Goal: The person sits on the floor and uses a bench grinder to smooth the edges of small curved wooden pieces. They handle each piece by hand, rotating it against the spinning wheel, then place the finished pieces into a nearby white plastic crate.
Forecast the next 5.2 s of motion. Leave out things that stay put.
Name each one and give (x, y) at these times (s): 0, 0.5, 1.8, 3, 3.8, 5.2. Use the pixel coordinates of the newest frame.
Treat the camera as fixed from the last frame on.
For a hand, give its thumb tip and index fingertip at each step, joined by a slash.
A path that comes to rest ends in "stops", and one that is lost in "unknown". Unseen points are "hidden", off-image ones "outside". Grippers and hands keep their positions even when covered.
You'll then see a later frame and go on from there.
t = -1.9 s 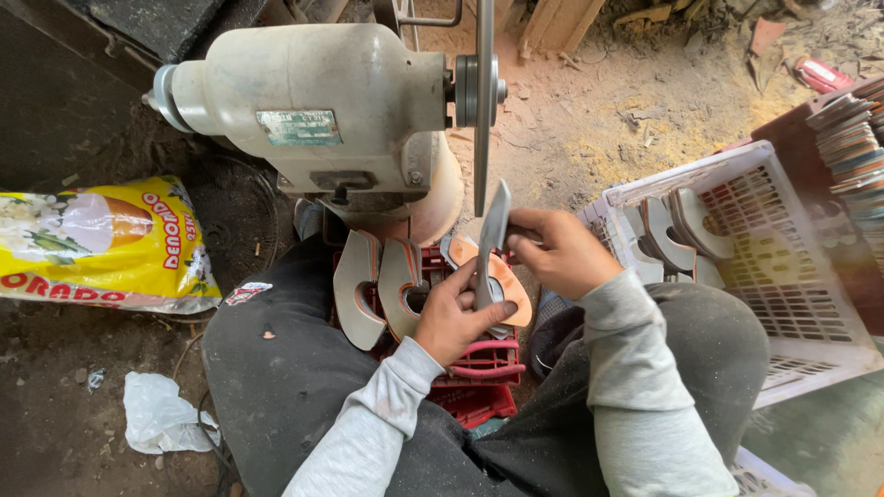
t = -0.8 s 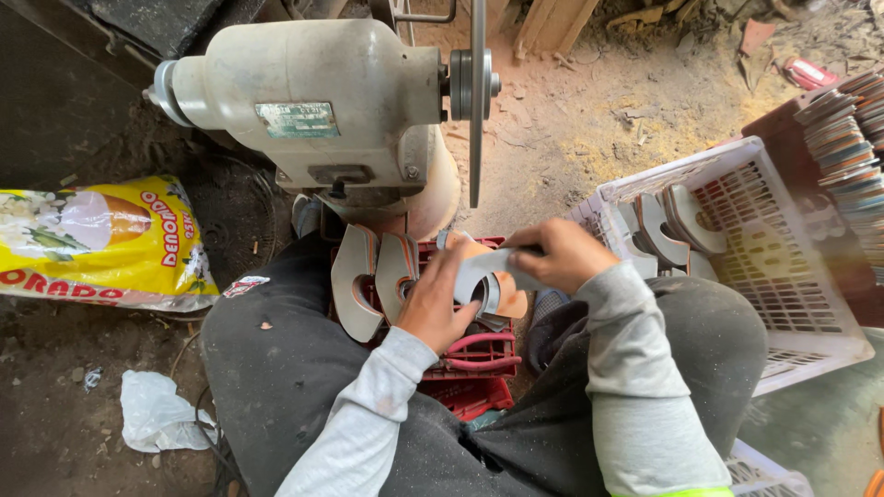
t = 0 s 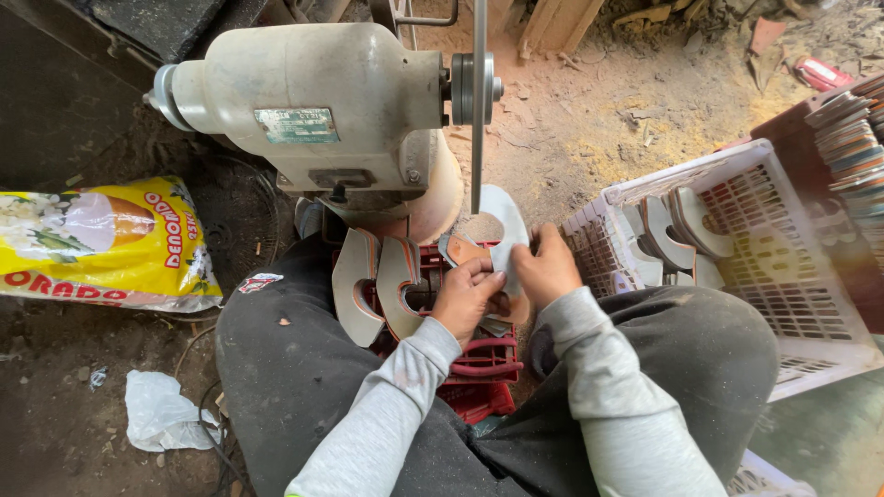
grey curved wooden piece: (511, 235) (499, 217) (492, 218) (510, 250) (484, 271) (473, 268)
grey and brown curved wooden piece: (394, 283) (394, 283) (394, 283) (394, 283) (394, 283) (382, 300)
left hand: (502, 275)/(508, 270) (504, 271)/(501, 253) (499, 280)/(496, 255) (483, 305)/(474, 264) (454, 271)/(456, 294) (410, 269)/(397, 252)
right hand: (520, 241)/(528, 238) (516, 210)/(506, 197) (518, 216)/(498, 191) (556, 228)/(535, 207) (523, 268)/(518, 258) (476, 294)/(489, 259)

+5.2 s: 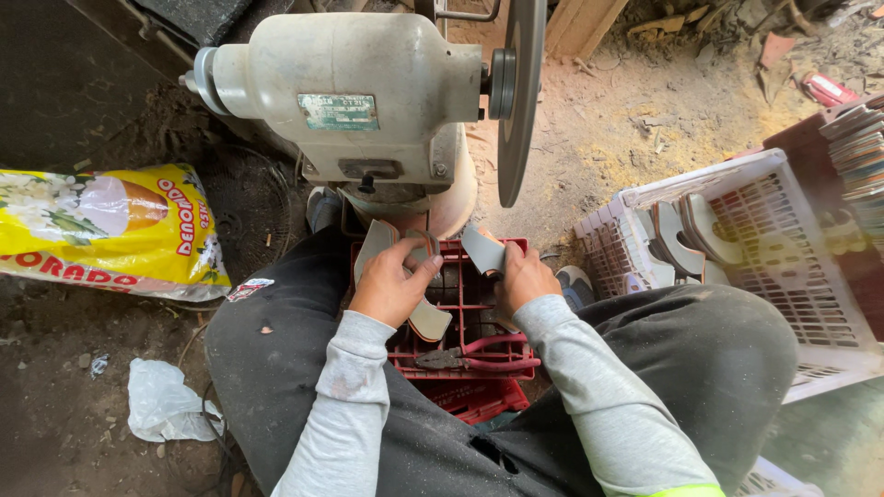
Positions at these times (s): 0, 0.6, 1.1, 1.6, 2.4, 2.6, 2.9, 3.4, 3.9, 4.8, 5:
grey curved wooden piece: (497, 262) (516, 277) stops
grey and brown curved wooden piece: (417, 286) (410, 272) (410, 271) (507, 273) (533, 227) (518, 217) (519, 209) (519, 228) (512, 209) (514, 200) (514, 208)
left hand: (441, 258)/(427, 241) (401, 232)/(371, 205) (409, 232)/(382, 209) (476, 296)/(478, 298) (536, 290)/(531, 274) (523, 250)/(527, 240) (527, 241)/(531, 232) (506, 292)/(497, 254) (524, 247)/(522, 239) (522, 229)/(515, 238) (520, 244)/(518, 247)
right hand: (499, 288)/(513, 255) (430, 328)/(428, 306) (426, 341)/(426, 306) (563, 268)/(551, 266) (540, 209)/(536, 204) (535, 199)/(521, 171) (541, 196)/(517, 162) (552, 233)/(528, 216) (533, 194)/(511, 162) (529, 188)/(513, 153) (529, 204)/(512, 169)

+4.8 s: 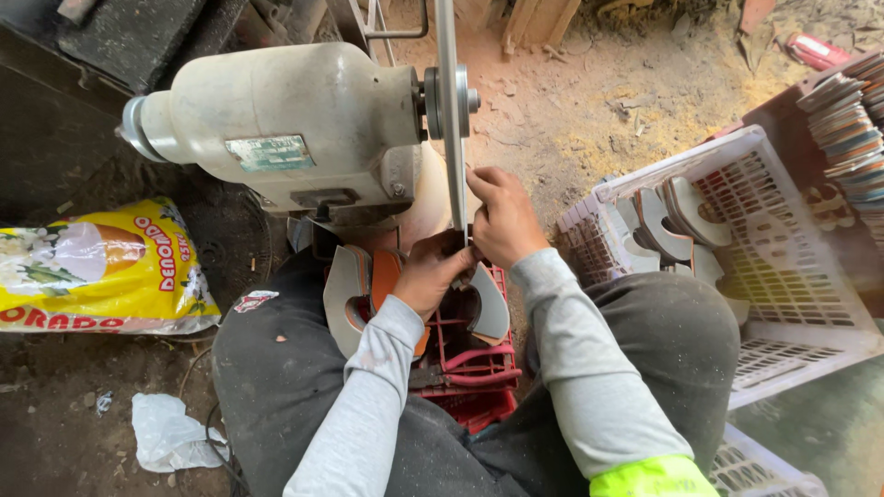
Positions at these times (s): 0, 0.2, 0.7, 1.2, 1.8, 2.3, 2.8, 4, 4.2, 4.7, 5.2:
grey and brown curved wooden piece: (466, 225) (467, 233) (486, 248) (471, 231) (491, 237) (471, 228) (497, 302) (470, 233) (469, 247) (467, 228) (473, 259)
left hand: (481, 250)/(478, 258) (481, 265)/(482, 267) (489, 313)/(479, 277) (484, 261)/(485, 268) (489, 304)/(475, 266) (487, 270)/(488, 271) (545, 375)/(517, 344) (489, 269)/(493, 261) (493, 301)/(489, 287) (490, 262)/(492, 264) (493, 311)/(482, 289)
right hand: (487, 206)/(467, 171) (489, 222)/(468, 188) (513, 248)/(490, 234) (490, 219)/(470, 186) (521, 234)/(497, 226) (499, 231)/(473, 195) (506, 311)/(493, 278) (502, 219)/(471, 186) (505, 235)/(467, 217) (499, 213)/(468, 181) (517, 255)/(488, 254)

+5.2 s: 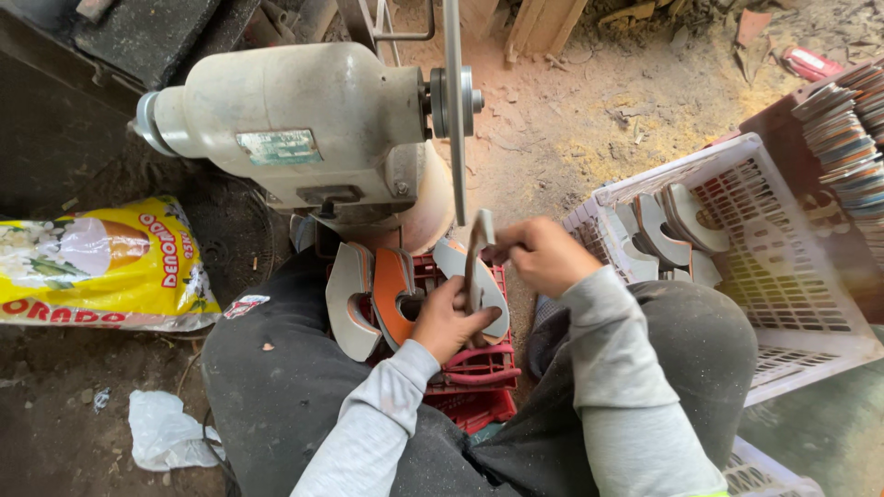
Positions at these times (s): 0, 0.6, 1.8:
grey and brown curved wooden piece: (477, 258) (471, 235) (500, 275)
left hand: (496, 310)/(485, 288) (493, 276)/(491, 270) (481, 318)/(473, 278)
right hand: (520, 254)/(491, 254) (502, 226)/(473, 195) (542, 213)/(517, 208)

